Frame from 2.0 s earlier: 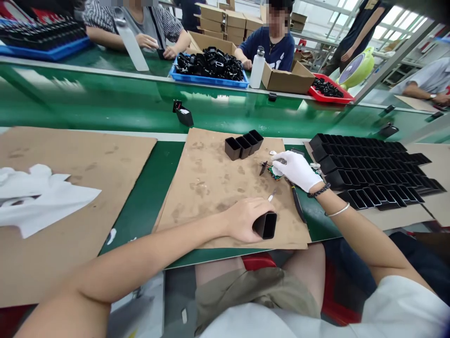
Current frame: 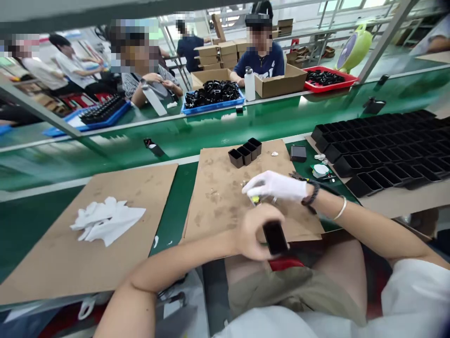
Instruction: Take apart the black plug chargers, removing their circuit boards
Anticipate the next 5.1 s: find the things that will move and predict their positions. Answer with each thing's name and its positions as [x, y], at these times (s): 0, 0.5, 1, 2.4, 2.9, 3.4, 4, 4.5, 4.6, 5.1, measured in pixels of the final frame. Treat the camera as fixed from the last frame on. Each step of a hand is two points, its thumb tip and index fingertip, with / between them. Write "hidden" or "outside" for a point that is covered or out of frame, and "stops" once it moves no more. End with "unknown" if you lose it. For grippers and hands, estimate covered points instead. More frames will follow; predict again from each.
black charger shell: [275, 238] [262, 184] [239, 174] [304, 206] [307, 207] [300, 209] [294, 214] [288, 238] [288, 237] [285, 216]
green circuit board with plug cap: [253, 195] [282, 194] [257, 195] hidden hidden [368, 224] [332, 220] [297, 226] [297, 226] [293, 213]
left hand: [290, 250]/[287, 226] [283, 196]/[270, 182] [259, 181]/[246, 170] [362, 267]/[340, 190] [366, 267]/[339, 190] [338, 248]/[336, 193] [332, 254]/[316, 194] [290, 276]/[296, 227] [305, 282]/[299, 227] [309, 234]/[288, 203]
right hand: [248, 196]/[245, 196] [277, 185]/[272, 184] [265, 201]/[258, 202] unknown

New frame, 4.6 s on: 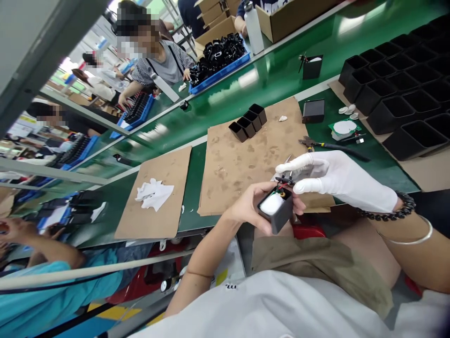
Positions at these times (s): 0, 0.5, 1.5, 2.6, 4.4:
black charger shell: [276, 210] [282, 189] [289, 189] [309, 174] [200, 98]
green circuit board with plug cap: [274, 200] [282, 186] hidden hidden hidden
left hand: [271, 253]/[292, 200] [302, 207]/[285, 175] [260, 190]/[252, 171] [246, 190]/[246, 179] [226, 198]/[229, 196]
right hand: [288, 189]/[277, 170] [281, 182]/[280, 177] [294, 191]/[286, 184] [308, 164]/[299, 165] unknown

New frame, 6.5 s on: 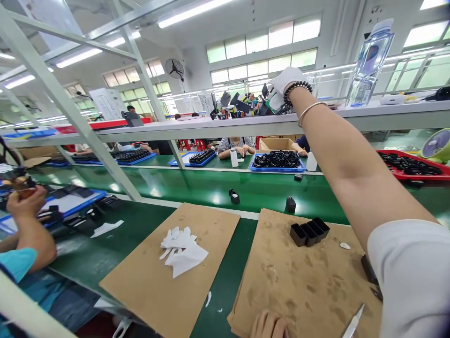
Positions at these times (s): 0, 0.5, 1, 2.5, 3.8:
green circuit board with plug cap: outside outside [401, 214] outside outside
black charger shell: [298, 235] [298, 235] [298, 235] [298, 235] [294, 224]

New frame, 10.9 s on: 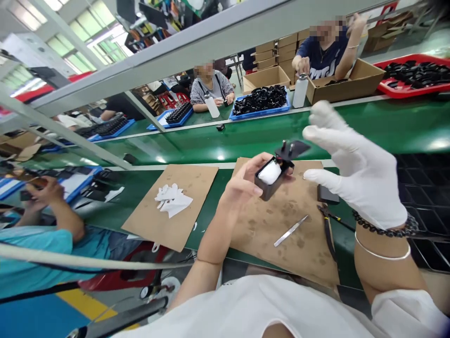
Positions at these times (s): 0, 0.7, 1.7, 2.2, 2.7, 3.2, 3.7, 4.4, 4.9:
black charger shell: [271, 179] [250, 213] [253, 222] [255, 221] [254, 222] [256, 225] [256, 225] [257, 220] [255, 221]
left hand: [264, 195]/[275, 166] [261, 220]/[247, 209] [244, 240]/[242, 230] unknown
right hand: [301, 174]/[306, 138] [254, 211]/[253, 207] [255, 228]/[253, 222] [255, 225]/[257, 224] [258, 224]/[251, 224] [264, 227]/[257, 224] [260, 229]/[254, 223] stops

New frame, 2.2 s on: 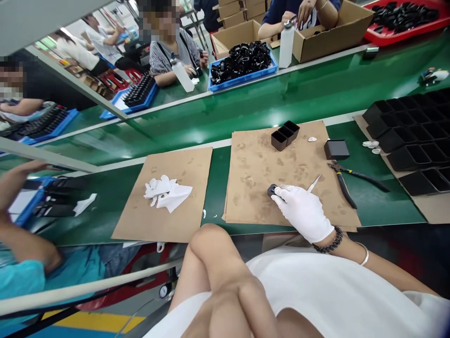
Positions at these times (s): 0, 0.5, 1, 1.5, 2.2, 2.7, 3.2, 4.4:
right hand: [275, 195]/[274, 194] [277, 194]/[269, 195] [285, 194]/[276, 193] [279, 198]/[271, 194] [280, 195]/[271, 191] [279, 194]/[272, 193] [280, 193]/[270, 189] [285, 190]/[274, 188]

